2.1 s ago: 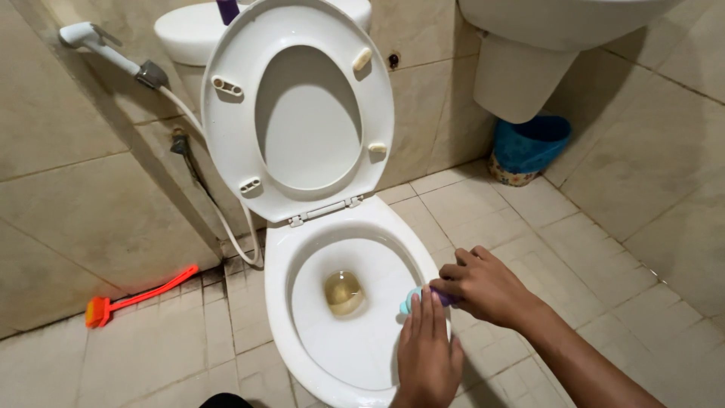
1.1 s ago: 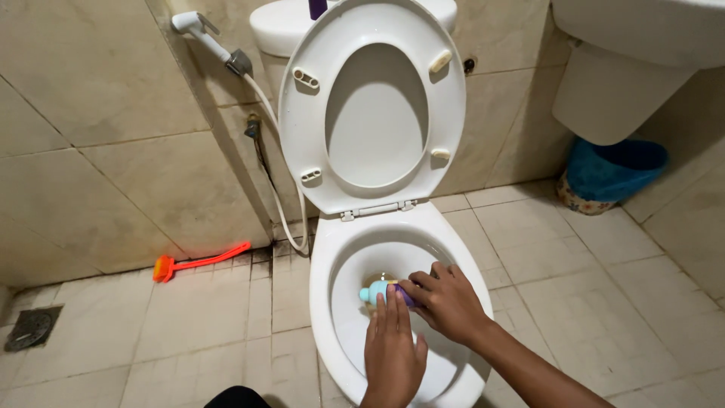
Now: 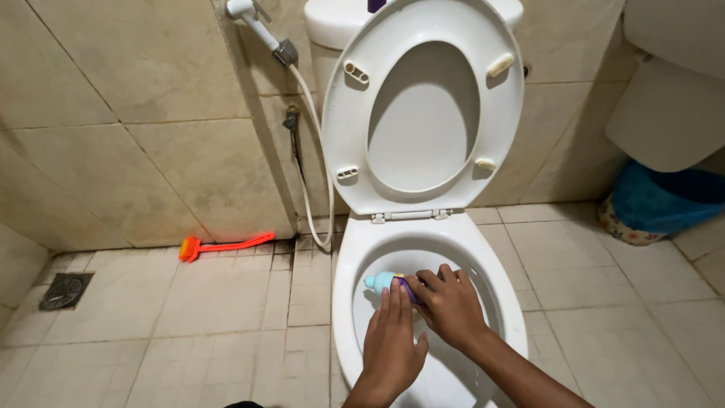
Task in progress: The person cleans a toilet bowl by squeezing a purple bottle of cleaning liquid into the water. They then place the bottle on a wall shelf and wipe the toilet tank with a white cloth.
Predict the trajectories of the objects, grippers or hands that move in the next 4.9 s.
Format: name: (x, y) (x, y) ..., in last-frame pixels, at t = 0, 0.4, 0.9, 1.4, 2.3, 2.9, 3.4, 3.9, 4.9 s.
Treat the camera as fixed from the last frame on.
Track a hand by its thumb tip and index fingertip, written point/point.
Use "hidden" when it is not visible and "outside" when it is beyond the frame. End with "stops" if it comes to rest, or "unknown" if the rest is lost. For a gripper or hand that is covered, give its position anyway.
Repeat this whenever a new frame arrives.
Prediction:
purple and light blue cleaner bottle: (403, 288) (419, 285) (467, 297) (463, 298) (404, 307) (436, 311) (486, 351) (501, 323) (416, 295)
left hand: (425, 337)/(400, 288) (435, 339)/(417, 284) (474, 355)/(466, 298) (471, 357)/(462, 299) (440, 363)/(407, 312) (454, 359)/(433, 306) outside/(481, 347) (507, 381)/(494, 317) (440, 342)/(412, 289)
right hand: (416, 303)/(410, 278) (430, 299)/(424, 275) (480, 317)/(475, 287) (472, 317)/(470, 289) (419, 319)/(409, 298) (454, 329)/(440, 300) (509, 361)/(494, 345) (523, 335)/(509, 313) (429, 313)/(420, 287)

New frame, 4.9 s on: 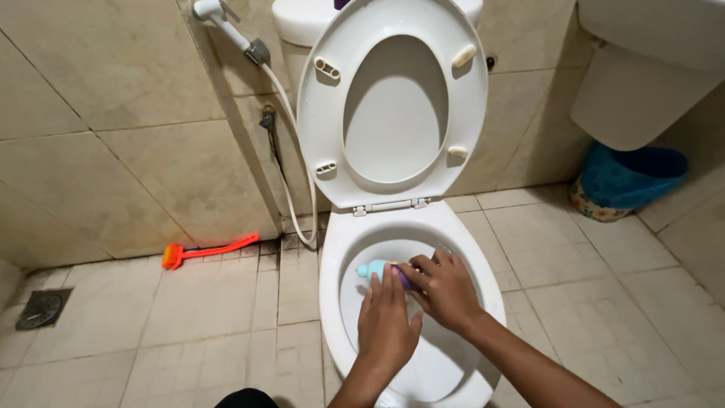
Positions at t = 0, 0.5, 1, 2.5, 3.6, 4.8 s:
purple and light blue cleaner bottle: (397, 275) (390, 265) (419, 261) (414, 317) (411, 271) (377, 278)
left hand: (421, 318)/(392, 270) (408, 312)/(386, 264) (435, 315)/(416, 264) (450, 385)/(414, 322) (429, 330)/(416, 281) (410, 330)/(385, 285)
right hand: (409, 291)/(399, 266) (401, 279)/(394, 256) (431, 275)/(424, 252) (429, 328)/(413, 307) (425, 289)/(417, 263) (393, 294)/(381, 269)

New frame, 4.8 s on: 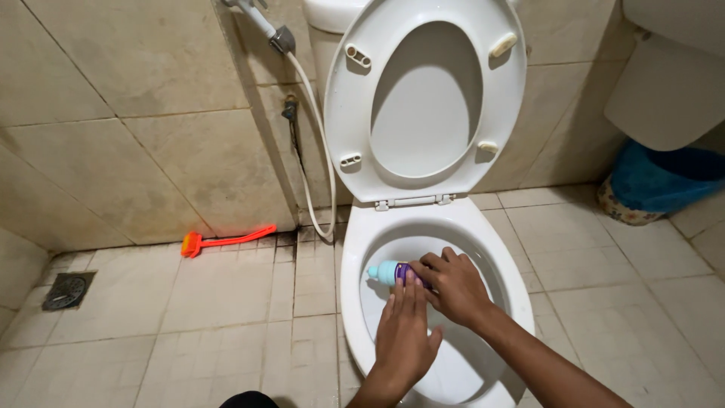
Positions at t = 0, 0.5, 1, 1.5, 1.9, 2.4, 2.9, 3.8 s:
purple and light blue cleaner bottle: (407, 274) (446, 266) (474, 271) (444, 265) (413, 267) (417, 281) (458, 316) (497, 295)
left hand: (440, 329)/(415, 282) (468, 325)/(451, 275) (489, 335)/(476, 281) (462, 326)/(448, 277) (437, 323)/(416, 275) (435, 318)/(413, 273) (467, 341)/(449, 318) (504, 347)/(489, 290)
right hand: (422, 291)/(411, 265) (457, 283)/(452, 257) (482, 288)/(484, 265) (455, 281)/(452, 257) (426, 283)/(418, 258) (432, 298)/(419, 271) (477, 332)/(451, 309) (512, 310)/(505, 289)

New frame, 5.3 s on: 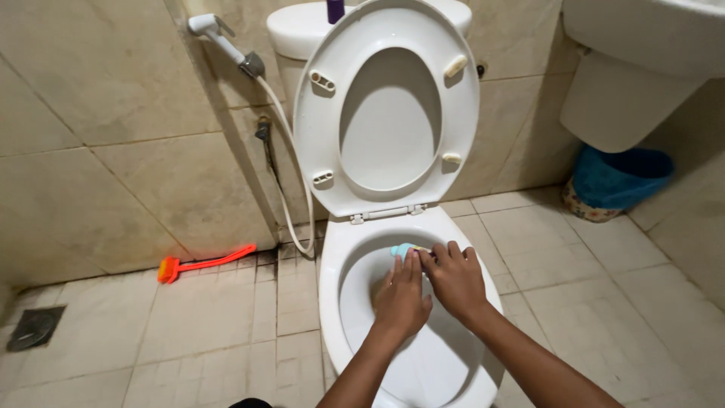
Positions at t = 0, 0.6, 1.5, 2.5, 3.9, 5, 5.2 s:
purple and light blue cleaner bottle: (423, 256) (469, 288) (399, 320) (420, 252) hidden hidden hidden
left hand: (430, 298)/(413, 254) (474, 331)/(461, 280) (417, 355)/(394, 311) (422, 284)/(415, 246) unknown
right hand: (432, 271)/(423, 250) (482, 296)/(474, 283) (418, 335)/(398, 308) (429, 269)/(424, 244) unknown

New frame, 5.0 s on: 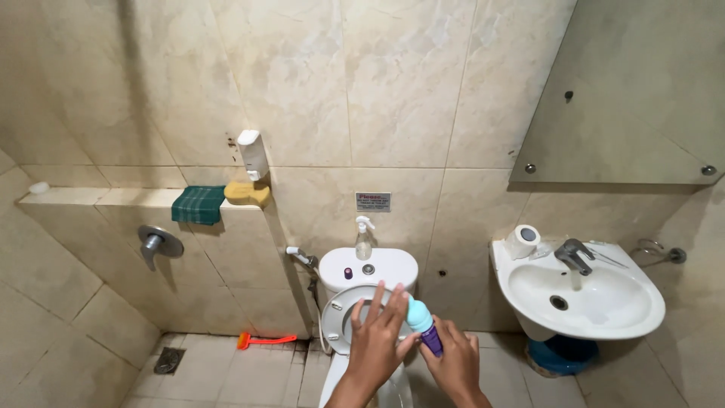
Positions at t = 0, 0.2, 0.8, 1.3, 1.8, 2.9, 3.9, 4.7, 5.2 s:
purple and light blue cleaner bottle: (426, 330) (429, 329) (399, 319) (382, 299) (377, 277) (352, 272) (350, 266) (339, 260) (338, 263)
small dark purple bottle cap: (348, 273) (348, 273) (348, 273) (348, 273) (344, 285) (332, 257) (342, 253) (340, 246) (338, 246)
left hand: (414, 338)/(404, 295) (417, 329)/(391, 294) (410, 322)/(396, 300) (384, 293)/(371, 272) (344, 286)/(337, 274) (329, 254)/(321, 237) (340, 255)/(332, 225) (332, 258)/(325, 235) (305, 291)/(303, 268)
right hand: (421, 346)/(431, 313) (423, 345)/(436, 315) (397, 332)/(406, 308) (371, 297)/(383, 279) (358, 266)/(370, 255) (334, 261)/(343, 250) (339, 262)/(346, 239) (340, 262)/(345, 235) (341, 295)/(351, 269)

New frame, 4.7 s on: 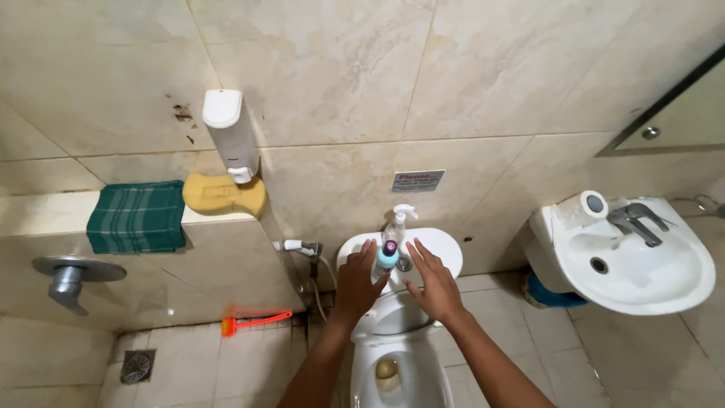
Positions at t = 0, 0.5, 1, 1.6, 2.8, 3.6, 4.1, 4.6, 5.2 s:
left hand: (389, 274)/(373, 239) (371, 345)/(359, 306) (363, 396)/(352, 351) (357, 325)/(346, 287) (383, 267)/(387, 241) stops
right hand: (406, 284)/(409, 242) (433, 352)/(441, 310) outside/(462, 369) (429, 341)/(444, 306) (391, 254)/(387, 235) (390, 255)/(392, 240) (393, 258)/(395, 241) (382, 260)/(399, 255) (389, 259)/(390, 232)

